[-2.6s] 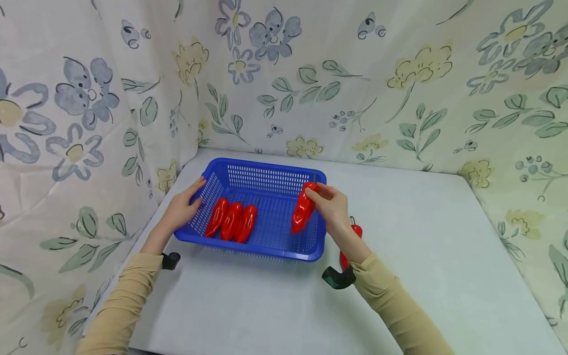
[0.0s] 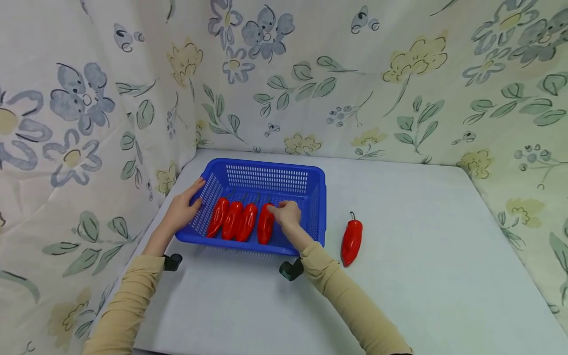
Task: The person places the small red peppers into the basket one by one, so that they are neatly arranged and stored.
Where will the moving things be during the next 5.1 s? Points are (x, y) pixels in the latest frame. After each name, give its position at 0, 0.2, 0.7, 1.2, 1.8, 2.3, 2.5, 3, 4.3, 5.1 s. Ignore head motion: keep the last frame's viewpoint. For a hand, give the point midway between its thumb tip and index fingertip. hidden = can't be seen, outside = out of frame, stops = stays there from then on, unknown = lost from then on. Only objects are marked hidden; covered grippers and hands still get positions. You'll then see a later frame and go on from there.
small red pepper: (351, 242) (351, 242) (351, 242) (351, 242) (351, 242) (350, 242) (350, 243) (349, 244) (357, 233) (328, 206)
right hand: (273, 206) (278, 203) (307, 198) (352, 195) (364, 218) (360, 224) (357, 224) (356, 225) (366, 212) (336, 182)

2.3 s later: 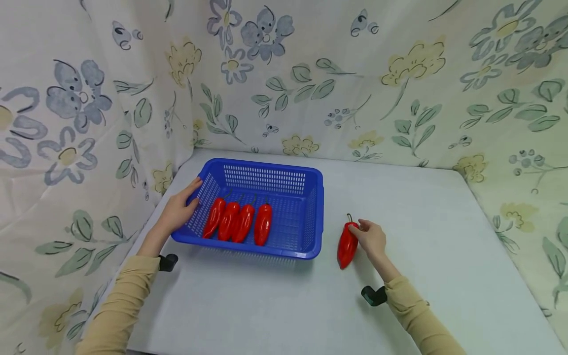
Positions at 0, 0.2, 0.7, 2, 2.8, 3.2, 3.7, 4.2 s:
small red pepper: (347, 244) (347, 245) (346, 246) (354, 235) (326, 208) (297, 209) (282, 218) (281, 226)
right hand: (356, 226) (354, 226) (353, 227) (364, 214) (334, 184) (303, 185) (288, 196) (284, 209)

